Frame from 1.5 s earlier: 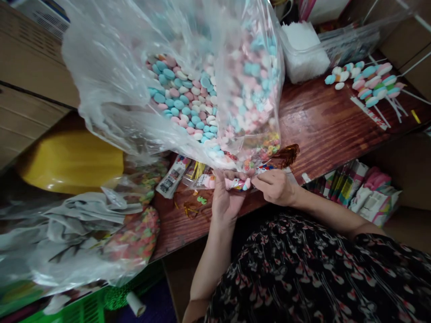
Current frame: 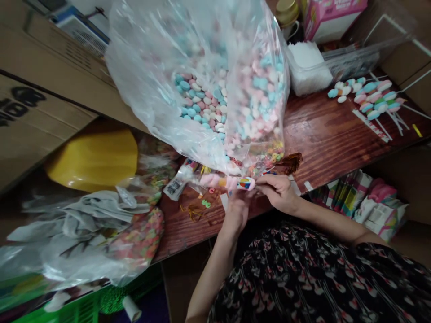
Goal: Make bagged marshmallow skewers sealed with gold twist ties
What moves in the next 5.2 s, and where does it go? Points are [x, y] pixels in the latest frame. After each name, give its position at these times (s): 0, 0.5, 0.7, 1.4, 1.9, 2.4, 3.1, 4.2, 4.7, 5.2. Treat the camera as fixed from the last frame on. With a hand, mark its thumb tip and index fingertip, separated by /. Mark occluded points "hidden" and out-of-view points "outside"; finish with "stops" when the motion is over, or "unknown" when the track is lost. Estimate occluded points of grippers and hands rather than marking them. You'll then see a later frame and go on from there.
pastel marshmallow skewer: [229, 182] [243, 192] [244, 191] [242, 190] [245, 193] [249, 195] [246, 195] [240, 202] [243, 198] [240, 194]
clear printed candy bag: [221, 182] [238, 194] [239, 194] [237, 193] [242, 195] [246, 197] [244, 197] [238, 204] [242, 198] [238, 195]
left hand: [248, 200]/[256, 187] [247, 201]/[248, 193] [248, 203]/[249, 190] [249, 202]/[247, 185] [250, 201]/[248, 191] [254, 202]/[254, 194] [256, 203]/[252, 187] [253, 216]/[247, 187] [246, 204]/[246, 203] [246, 203]/[244, 196]
right hand: [259, 187]/[255, 190] [265, 188]/[258, 190] [270, 186]/[263, 189] [262, 188]/[260, 189] [267, 189]/[263, 192] [263, 195]/[261, 193] [254, 194]/[256, 192] [255, 200]/[251, 199] [260, 194]/[257, 196] [253, 188]/[250, 192]

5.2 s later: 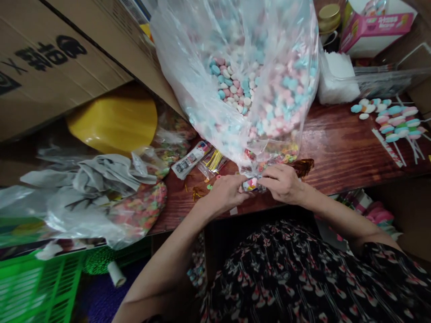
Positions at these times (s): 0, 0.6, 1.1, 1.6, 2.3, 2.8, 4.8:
pastel marshmallow skewer: [249, 185] [236, 191] [236, 190] [233, 191] [234, 190] [234, 191] [246, 186]
clear printed candy bag: [247, 186] [232, 191] [233, 191] [231, 191] [231, 191] [231, 191] [245, 187]
left hand: [252, 196]/[251, 189] [251, 196]/[249, 202] [248, 201]/[251, 204] [254, 208]/[256, 212] [244, 199]/[246, 202] [243, 199]/[245, 204] [252, 194]/[259, 188]
right hand: [265, 182]/[260, 185] [257, 196]/[255, 195] [258, 199]/[255, 200] [253, 201]/[249, 198] [255, 203]/[248, 197] [252, 203]/[245, 197] [256, 188]/[252, 191]

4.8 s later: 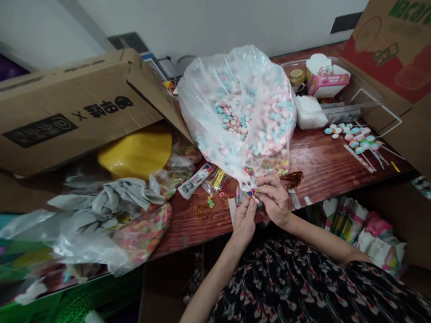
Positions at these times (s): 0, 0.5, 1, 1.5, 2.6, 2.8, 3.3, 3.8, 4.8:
pastel marshmallow skewer: [249, 193] [262, 207] [265, 205] [256, 198] [274, 197] [267, 199] [263, 199] [258, 222] [266, 193]
clear printed candy bag: [248, 194] [262, 210] [265, 206] [256, 198] [273, 199] [267, 202] [263, 201] [256, 224] [266, 195]
gold twist tie: hidden hidden hidden hidden [280, 186] [265, 189] [265, 193] [268, 206] [268, 186]
left hand: [254, 200]/[260, 196] [267, 191]/[264, 200] [271, 208]/[272, 212] [259, 199]/[259, 206] [276, 192]/[276, 199] [270, 193]/[270, 200] [263, 194]/[264, 204] [270, 213]/[268, 221] [279, 225]/[274, 224]
right hand: [257, 192]/[254, 195] [270, 188]/[261, 184] [273, 205]/[274, 204] [302, 184]/[298, 184] [287, 190]/[282, 192] [273, 192]/[264, 191] [268, 196]/[268, 197] [275, 211]/[275, 215] [271, 189]/[273, 193]

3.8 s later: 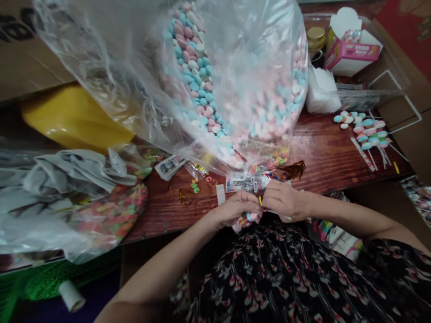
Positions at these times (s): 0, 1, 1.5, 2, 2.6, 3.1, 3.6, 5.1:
pastel marshmallow skewer: [247, 219] [259, 187] [241, 232] [165, 266] hidden hidden hidden hidden
clear printed candy bag: [245, 221] [259, 189] [244, 235] [164, 270] hidden hidden hidden hidden
gold twist tie: [261, 202] [262, 179] [226, 208] hidden hidden hidden hidden hidden
left hand: [262, 211]/[259, 218] [270, 225]/[265, 222] [235, 214]/[203, 176] [169, 263]/[171, 257] [250, 192]/[261, 183] [250, 183]/[256, 181] [244, 185]/[253, 183] [249, 180]/[247, 183]
right hand: [268, 208]/[267, 211] [266, 183]/[267, 188] [234, 206]/[234, 210] [233, 221]/[234, 221] [301, 187]/[296, 187] [364, 125]/[358, 126] [364, 111]/[368, 111] [358, 149]/[355, 153]

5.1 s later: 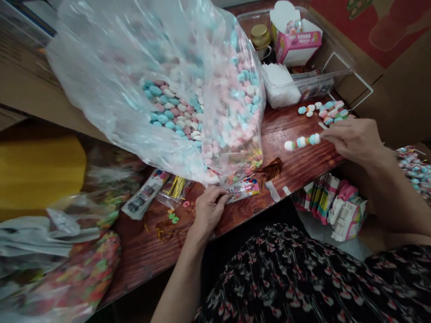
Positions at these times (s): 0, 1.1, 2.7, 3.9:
pastel marshmallow skewer: [303, 142] [274, 188] [244, 197] [274, 186]
left hand: [229, 194]/[229, 197] [236, 197]/[239, 195] [228, 200]/[237, 177] [235, 199]/[236, 195]
right hand: [322, 136]/[321, 140] [295, 189]/[290, 189] [261, 204]/[251, 203] [293, 193]/[288, 193]

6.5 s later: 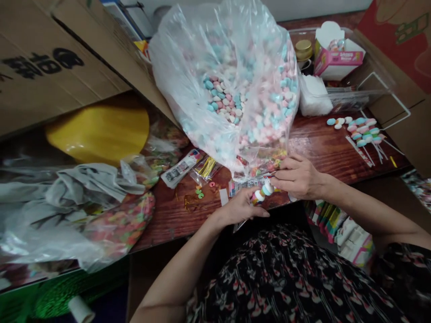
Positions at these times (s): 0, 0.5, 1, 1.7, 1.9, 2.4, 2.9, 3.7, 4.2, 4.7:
pastel marshmallow skewer: [262, 193] [262, 190] [264, 197] [271, 196] [271, 198] [268, 201] [264, 201] [261, 197] [263, 189] [262, 199]
clear printed candy bag: [247, 211] [246, 197] [255, 207] [262, 202] [259, 208] [257, 209] [259, 205] [257, 199] [251, 195] [254, 203]
left hand: [268, 213]/[267, 201] [264, 202]/[253, 202] [269, 229]/[258, 213] [281, 220]/[273, 207] [282, 220]/[280, 204] [272, 230]/[268, 211] [276, 218]/[275, 203] [267, 204]/[261, 202] [256, 199]/[253, 200] [266, 223]/[267, 205]
right hand: [275, 185]/[274, 186] [279, 182]/[282, 184] [279, 181]/[279, 183] [286, 185]/[287, 187] [283, 193]/[284, 194] [286, 193]/[284, 193] [274, 201]/[275, 201] [275, 193]/[276, 194] [283, 178]/[286, 183] [283, 191]/[280, 192]

